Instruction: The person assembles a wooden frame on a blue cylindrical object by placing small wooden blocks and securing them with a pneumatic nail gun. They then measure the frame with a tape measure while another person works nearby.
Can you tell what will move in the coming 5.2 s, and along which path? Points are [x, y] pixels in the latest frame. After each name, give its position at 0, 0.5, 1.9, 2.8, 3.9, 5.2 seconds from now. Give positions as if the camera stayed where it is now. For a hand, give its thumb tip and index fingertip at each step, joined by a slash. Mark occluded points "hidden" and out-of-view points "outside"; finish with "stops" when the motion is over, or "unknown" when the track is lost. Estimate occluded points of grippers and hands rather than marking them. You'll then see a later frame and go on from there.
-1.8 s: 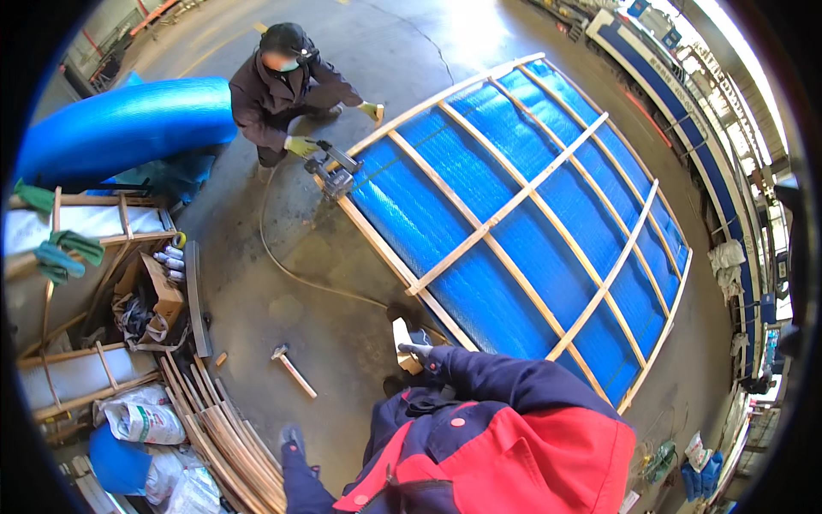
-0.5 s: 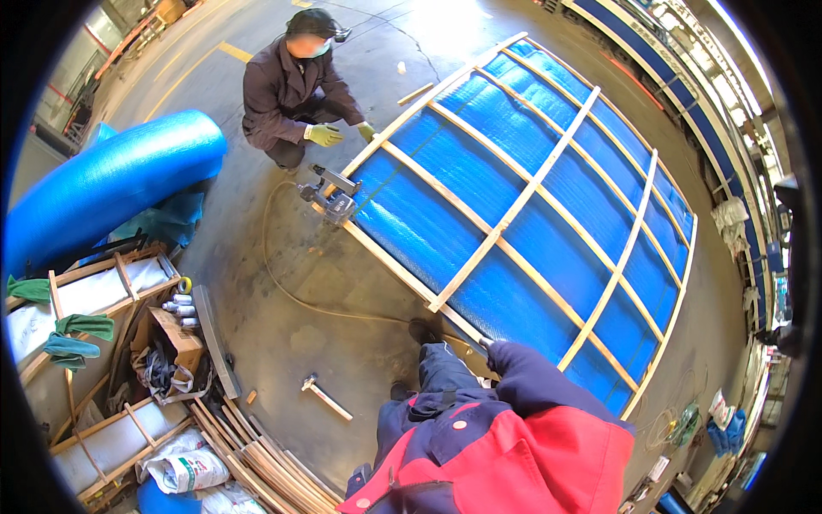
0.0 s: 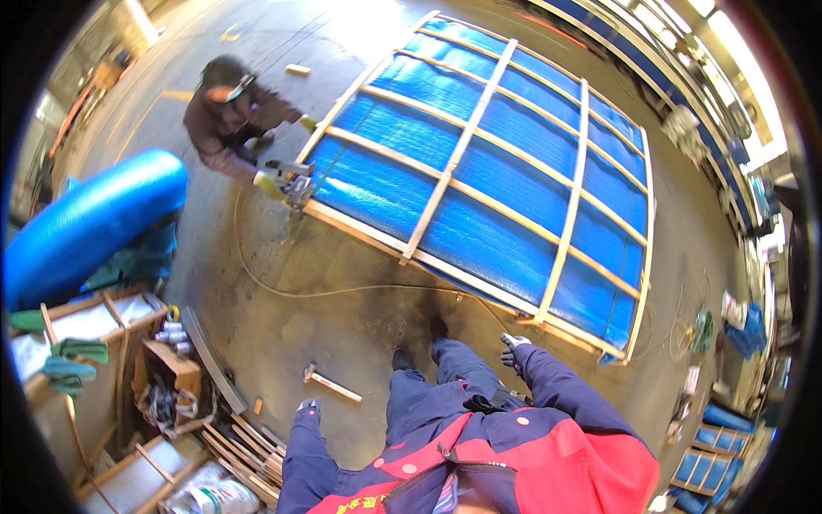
left hand: [316, 401]/[317, 406] [393, 391]/[384, 389] [644, 391]/[640, 387] [697, 394]/[696, 392] [698, 367]/[696, 362] [708, 417]/[707, 416]
right hand: [500, 334]/[504, 341] [522, 453]/[516, 458] [585, 482]/[578, 483] [648, 465]/[644, 466] [682, 455]/[679, 456] [688, 430]/[682, 429]

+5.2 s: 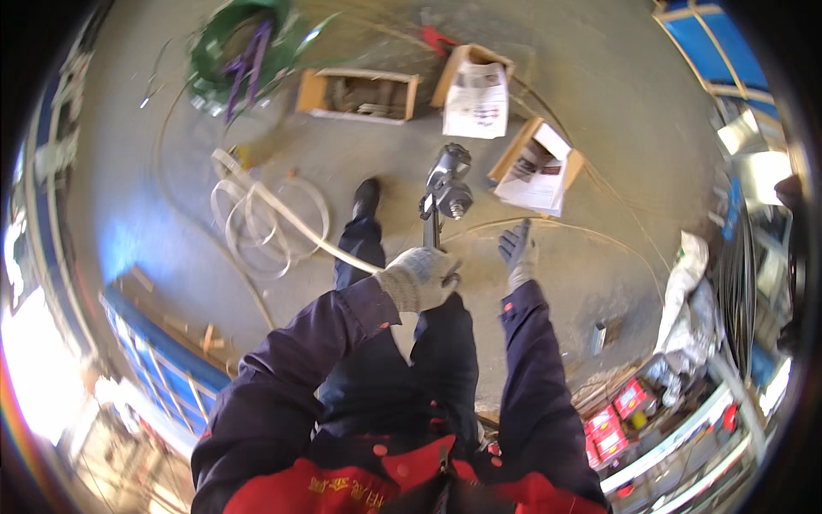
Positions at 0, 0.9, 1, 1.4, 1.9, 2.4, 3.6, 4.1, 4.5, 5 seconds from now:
pneumatic nail gun: [446, 188] [723, 203] [777, 260] hidden [166, 363] [285, 335] [237, 360] [228, 324] [239, 322] [230, 347]
left hand: [456, 281]/[451, 271] [378, 444]/[366, 436] [382, 449]/[373, 442] [369, 459]/[365, 455] [343, 469]/[345, 466] [370, 460]/[374, 457] [260, 423]/[261, 423] [252, 402]/[239, 409] [244, 403]/[233, 411] [247, 387]/[244, 387]
right hand: [522, 224]/[509, 227] [667, 369]/[686, 340] [680, 437]/[708, 399] unknown

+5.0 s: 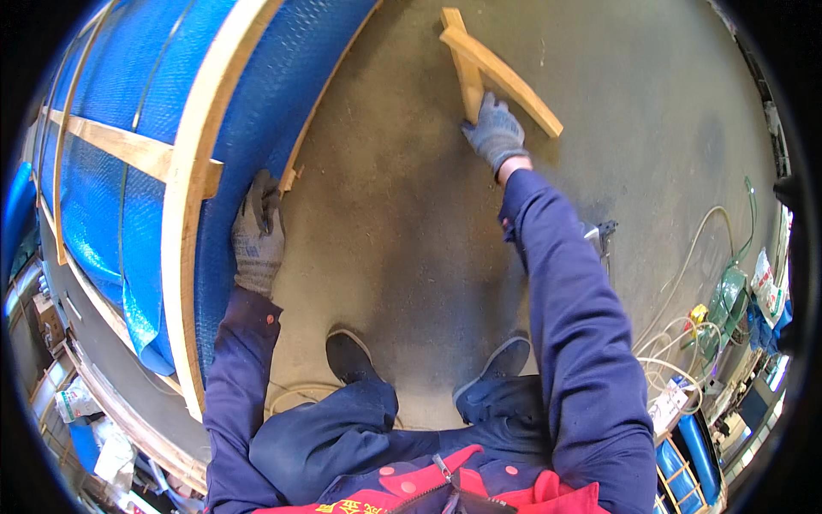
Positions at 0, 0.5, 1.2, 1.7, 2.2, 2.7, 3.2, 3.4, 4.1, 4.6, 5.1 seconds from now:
short wooden block: [467, 72] [404, 151] [322, 164] [351, 110] [357, 104] [357, 104] [357, 104] [357, 104] [357, 104] [364, 122] [356, 142]
left hand: [277, 198]/[265, 174] [283, 213]/[286, 185] [285, 235]/[278, 191] [270, 219]/[289, 213] [262, 228]/[275, 216] [264, 227]/[280, 215] [274, 227]/[283, 208] [294, 216]/[289, 200] [275, 225]/[283, 208] [264, 218]/[281, 204] [266, 213]/[281, 201]
right hand: [456, 128]/[488, 98] [396, 182]/[403, 146] [300, 183]/[314, 144] [362, 80]/[370, 89] [294, 180]/[311, 176] [273, 177]/[287, 170] [268, 212]/[282, 167] [277, 207]/[288, 164] [282, 201]/[292, 168] [354, 154]/[336, 142] [338, 149]/[363, 126]

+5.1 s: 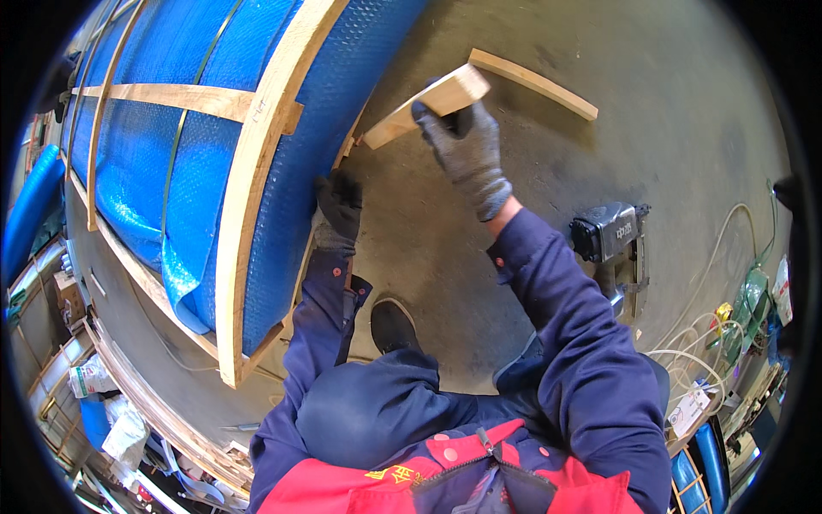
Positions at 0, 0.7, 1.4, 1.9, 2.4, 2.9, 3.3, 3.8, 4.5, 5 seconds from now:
short wooden block: [425, 107] [380, 101] [387, 116] [383, 117] [314, 120] [321, 133] [329, 124] [313, 149] [309, 149] [304, 145]
left hand: [319, 181]/[335, 170] [352, 185]/[353, 169] [343, 185]/[325, 142] [340, 187]/[331, 145] [353, 216]/[334, 176] [311, 116]/[287, 55] [306, 124]/[287, 57] [306, 133]/[288, 55] [318, 143]/[280, 62] [326, 144]/[283, 55]
right hand: [412, 109]/[433, 93] [361, 120]/[384, 96] [366, 129]/[388, 100] [357, 140]/[386, 101] [317, 150]/[336, 108] [344, 176]/[359, 139] [363, 173]/[369, 149] [346, 174]/[351, 145] [341, 175]/[348, 138] [338, 173]/[341, 140]

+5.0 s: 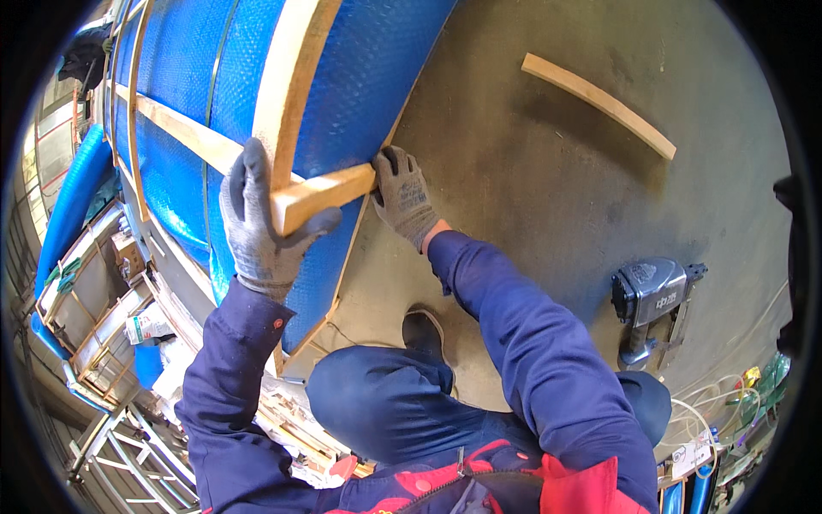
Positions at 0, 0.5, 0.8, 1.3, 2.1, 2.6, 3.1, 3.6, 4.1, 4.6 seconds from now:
short wooden block: [324, 193] [321, 194] [328, 190] [340, 184] [336, 175] [337, 179] [337, 185] [340, 195] [341, 196] [363, 161]
left hand: [338, 212]/[262, 141] [322, 207]/[273, 141] [324, 200]/[270, 136] [324, 194]/[270, 134] [329, 191]/[262, 134] [323, 186]/[266, 132] [323, 191]/[265, 135] [325, 185]/[264, 131] [333, 173]/[266, 120] [344, 188]/[272, 119]
right hand: [375, 190]/[376, 156] [372, 187]/[373, 156] [370, 195]/[379, 146] [401, 200]/[396, 147] [382, 174]/[384, 138] [379, 184]/[387, 149] [384, 194]/[380, 151] [418, 176]/[419, 131] [433, 197]/[442, 154] [392, 174]/[402, 141]

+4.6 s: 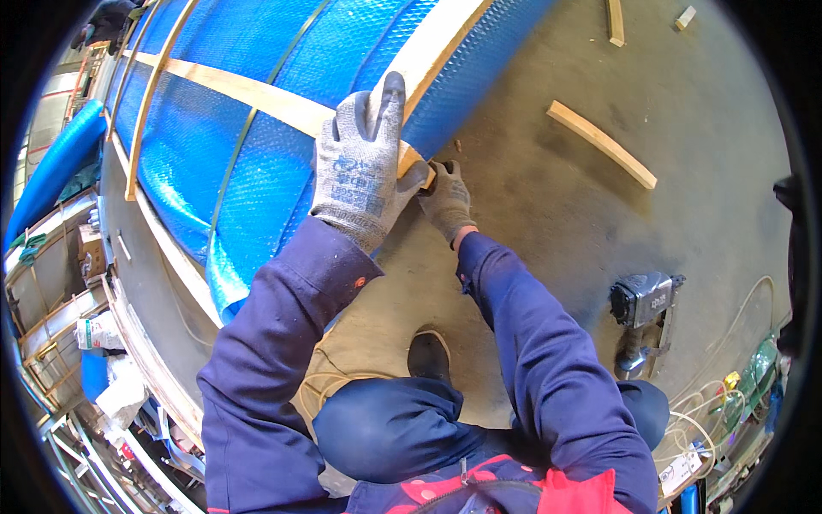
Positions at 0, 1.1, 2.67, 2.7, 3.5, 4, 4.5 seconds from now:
pneumatic nail gun: [643, 307] [637, 298] [494, 229] stops
left hand: [417, 169]/[400, 74] [399, 152]/[388, 69] [384, 149]/[387, 73] [388, 150]/[391, 73] [388, 155]/[390, 78] [393, 146]/[392, 69] [401, 148]/[407, 71]
right hand: [417, 191]/[429, 164] [616, 332]/[648, 313] [497, 249]/[492, 262] [495, 250]/[491, 263] [486, 250]/[481, 259] stops

